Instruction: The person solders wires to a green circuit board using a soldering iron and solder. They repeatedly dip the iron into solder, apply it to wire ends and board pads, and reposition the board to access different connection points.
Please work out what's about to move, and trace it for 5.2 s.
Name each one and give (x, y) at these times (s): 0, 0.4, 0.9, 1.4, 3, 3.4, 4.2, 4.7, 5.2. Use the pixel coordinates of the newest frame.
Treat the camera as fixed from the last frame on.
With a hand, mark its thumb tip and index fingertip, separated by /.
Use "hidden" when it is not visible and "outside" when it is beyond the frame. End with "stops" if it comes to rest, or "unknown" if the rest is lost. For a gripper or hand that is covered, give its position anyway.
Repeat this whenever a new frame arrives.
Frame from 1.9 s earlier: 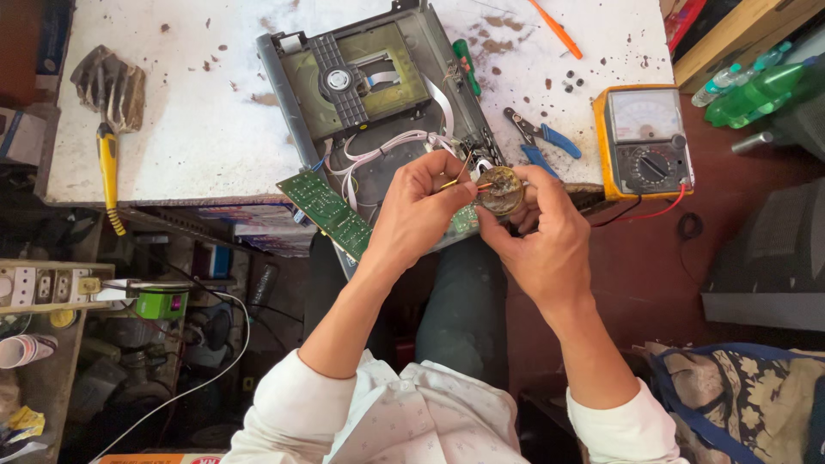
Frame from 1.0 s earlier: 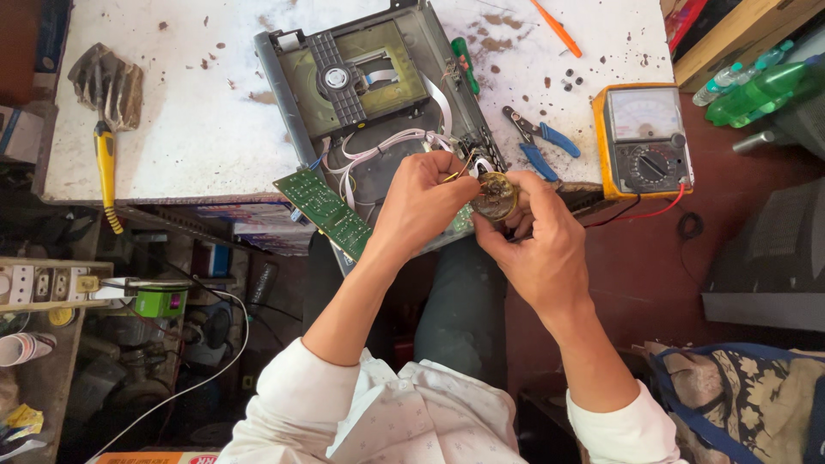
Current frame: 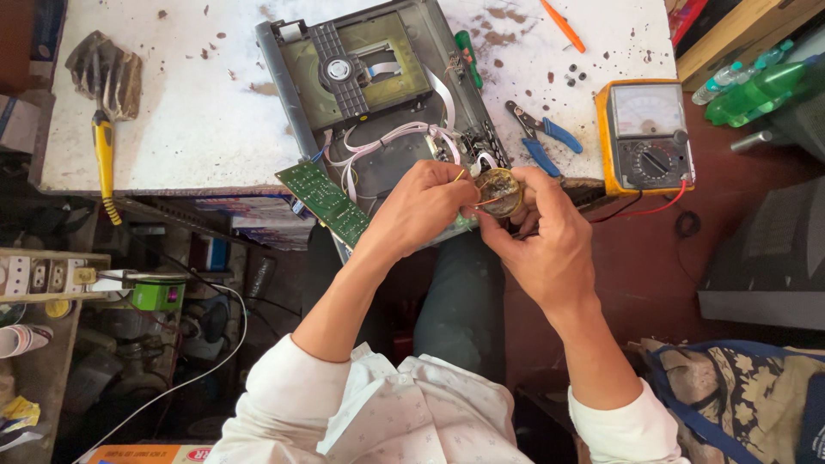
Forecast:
small round flux tin: (499, 192) (498, 193) (519, 184) (510, 187) hidden (515, 82) stops
bundle of colored wires with connector: (464, 191) (466, 190) (467, 188) (450, 168) (10, 386) outside (176, 300) (233, 230) (220, 229)
yellow-handled soldering iron: (102, 137) (102, 137) (102, 137) (102, 137) (102, 137) (102, 137) (712, 243) (641, 193) (579, 123)
left hand: (472, 193)/(467, 212) (472, 192)/(465, 210) (478, 202)/(466, 158) (473, 177)/(461, 166) (26, 392)/(34, 389) outside (172, 313)/(181, 306) (236, 244)/(242, 242) (225, 243)/(229, 239)
right hand: (483, 214)/(513, 171) (482, 214)/(511, 172) (497, 204)/(536, 163) (490, 207)/(531, 164) unknown

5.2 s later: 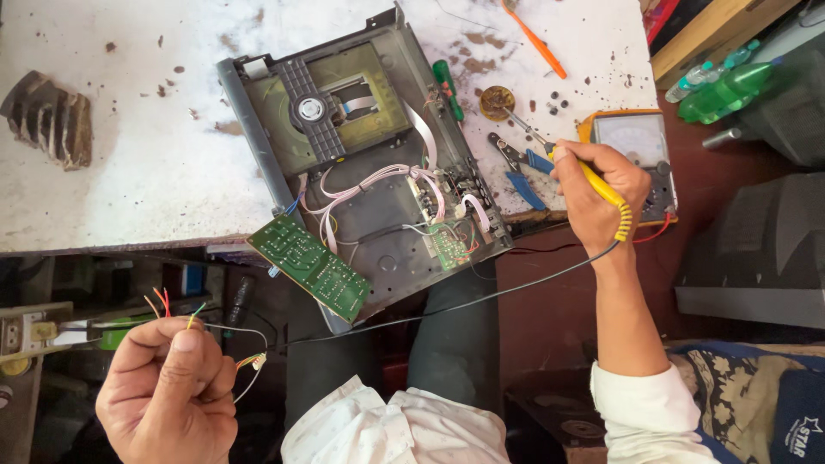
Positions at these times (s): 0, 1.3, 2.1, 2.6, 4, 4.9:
bundle of colored wires with connector: (181, 320) (186, 316) (341, 353) (470, 216) (467, 223) (466, 222)
yellow-handled soldering iron: (567, 160) (556, 144) (606, 215) (630, 326) (589, 339) (590, 343)
left hand: (188, 335)/(192, 329) (190, 330)/(194, 324) (348, 371)/(346, 363) (489, 213)/(488, 211) (486, 226)/(486, 224) (485, 227)/(486, 225)
right hand: (562, 150)/(561, 143) (551, 131)/(547, 132) (634, 202)/(616, 222) (656, 324)/(643, 319) (607, 337)/(603, 325) (611, 343)/(605, 330)

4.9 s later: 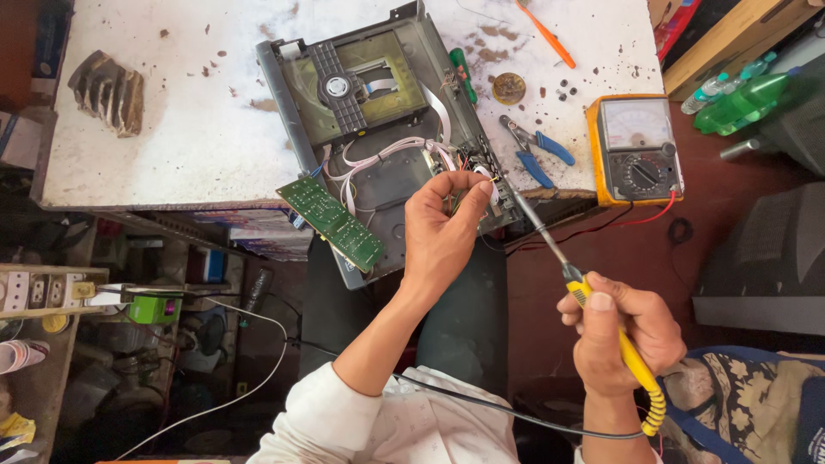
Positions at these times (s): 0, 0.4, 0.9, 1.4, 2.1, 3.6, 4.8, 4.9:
bundle of colored wires with connector: (469, 182) (470, 182) (467, 182) (459, 192) (451, 192) (450, 203) (454, 196) (454, 197)
yellow-handled soldering iron: (580, 291) (574, 288) (569, 291) (601, 284) (561, 288) (561, 298) stops
left hand: (486, 184)/(488, 186) (486, 186)/(488, 187) (485, 185)/(485, 187) (473, 194)/(454, 192) (458, 195)/(460, 190) (466, 198)/(469, 197) stops
right hand: (601, 292)/(596, 282) (592, 288)/(588, 281) (591, 291)/(588, 283) (624, 287)/(613, 284) (580, 291)/(578, 280) (580, 301)/(579, 290) stops

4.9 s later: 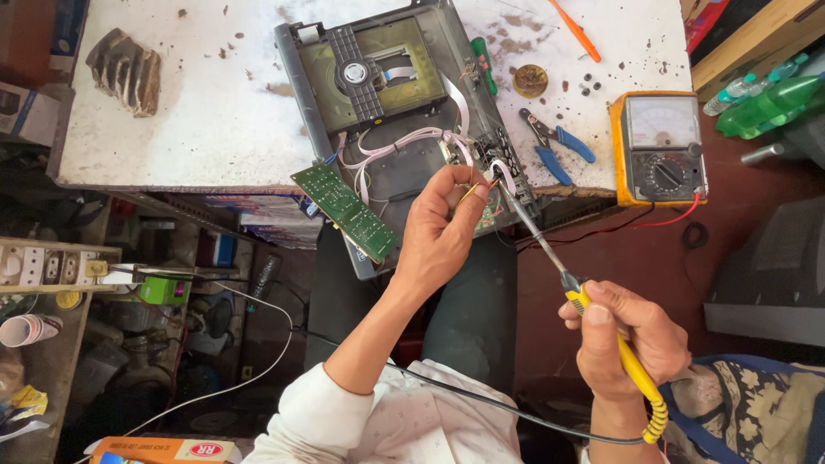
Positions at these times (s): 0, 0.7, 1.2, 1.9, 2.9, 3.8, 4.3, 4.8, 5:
bundle of colored wires with connector: (472, 191) (471, 195) (469, 189) (464, 199) (468, 196) (448, 188) stops
yellow-handled soldering iron: (579, 299) (573, 297) (580, 298) (565, 294) (574, 298) (558, 305) (551, 300) stops
left hand: (482, 189)/(483, 189) (486, 193)/(487, 189) (478, 188)/(488, 193) (480, 196)/(486, 195) (476, 193)/(483, 195) (463, 191)/(460, 189) stops
right hand: (597, 302)/(597, 290) (591, 299)/(591, 289) (598, 304)/(599, 290) (583, 296)/(582, 283) (593, 302)/(594, 288) (575, 309)/(575, 295) (568, 306)/(569, 293) stops

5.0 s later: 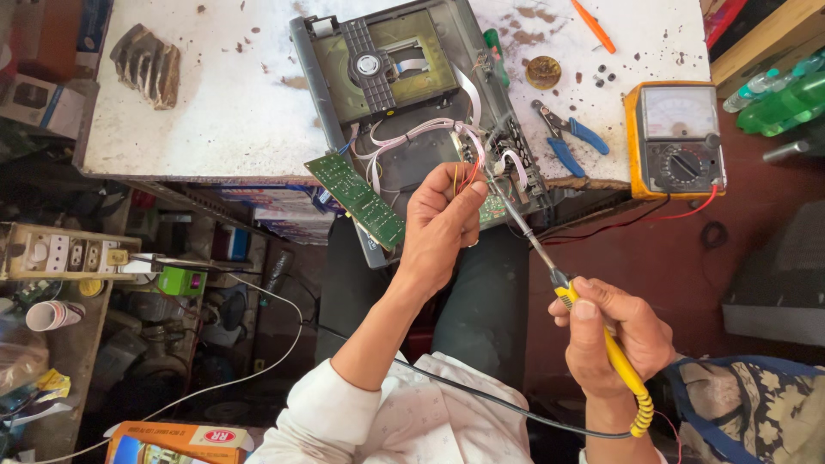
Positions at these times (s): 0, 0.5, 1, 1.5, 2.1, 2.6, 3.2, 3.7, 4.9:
small round flux tin: (543, 72) (543, 72) (543, 72) (543, 72) (543, 72) (543, 72) (543, 72) (542, 97) (550, 125)
bundle of colored wires with connector: (465, 178) (460, 176) (456, 173) (490, 194) (502, 190) (496, 178) (471, 146) (489, 123) (497, 125)
yellow-handled soldering iron: (567, 294) (578, 298) (576, 292) (615, 208) (587, 173) (560, 161) (593, 77) (588, 69) (603, 103)
left hand: (479, 186)/(480, 183) (473, 183)/(472, 176) (471, 181)/(469, 174) (508, 200)/(508, 189) (523, 198)/(522, 191) (509, 187)/(504, 188) (482, 153)/(478, 154) (506, 129)/(503, 130) (518, 134)/(513, 139)
right hand: (586, 298)/(584, 287) (600, 306)/(600, 291) (597, 299)/(597, 284) (589, 226)/(589, 217) (568, 193)/(579, 178) (533, 184)/(547, 171) (548, 93)/(581, 59) (527, 119)/(568, 73) (529, 152)/(578, 107)

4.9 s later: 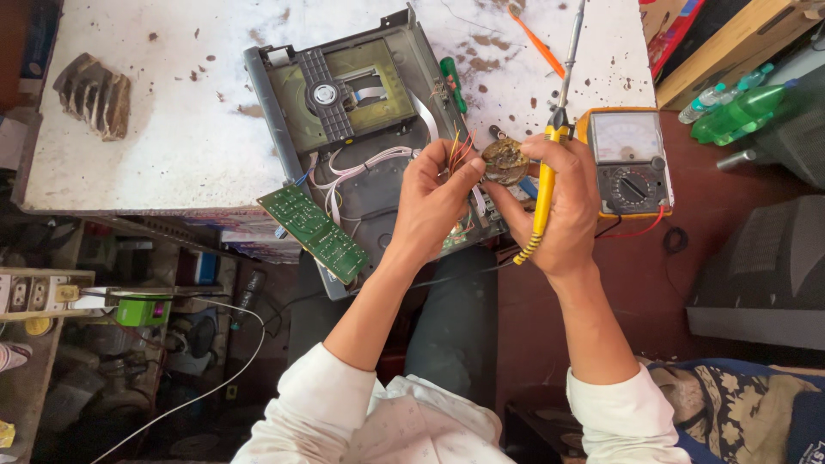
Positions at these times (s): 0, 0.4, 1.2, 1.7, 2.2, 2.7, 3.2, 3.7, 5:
small round flux tin: (504, 161) (508, 166) (509, 171) (508, 173) (508, 177) (509, 177) (511, 183) (541, 142) (520, 119)
bundle of colored wires with connector: (458, 153) (462, 157) (471, 164) (485, 181) (483, 189) (480, 202) (487, 201) (478, 199) (429, 211)
yellow-handled soldering iron: (554, 137) (560, 145) (557, 152) (557, 154) (557, 159) (557, 159) (556, 169) (586, 121) (571, 177)
left hand: (478, 162)/(474, 166) (477, 160)/(476, 174) (483, 168)/(474, 192) (487, 183)/(487, 205) (483, 177)/(479, 202) (476, 189)/(482, 219) (482, 181)/(482, 221) (474, 190)/(479, 219) (438, 214)/(441, 222)
right hand: (489, 181)/(530, 142) (494, 188)/(535, 152) (495, 196)/(534, 164) (496, 197)/(534, 166) (495, 202)/(532, 170) (499, 200)/(532, 171) (499, 209)/(532, 180) (525, 155)/(562, 125) (577, 166)/(570, 174)

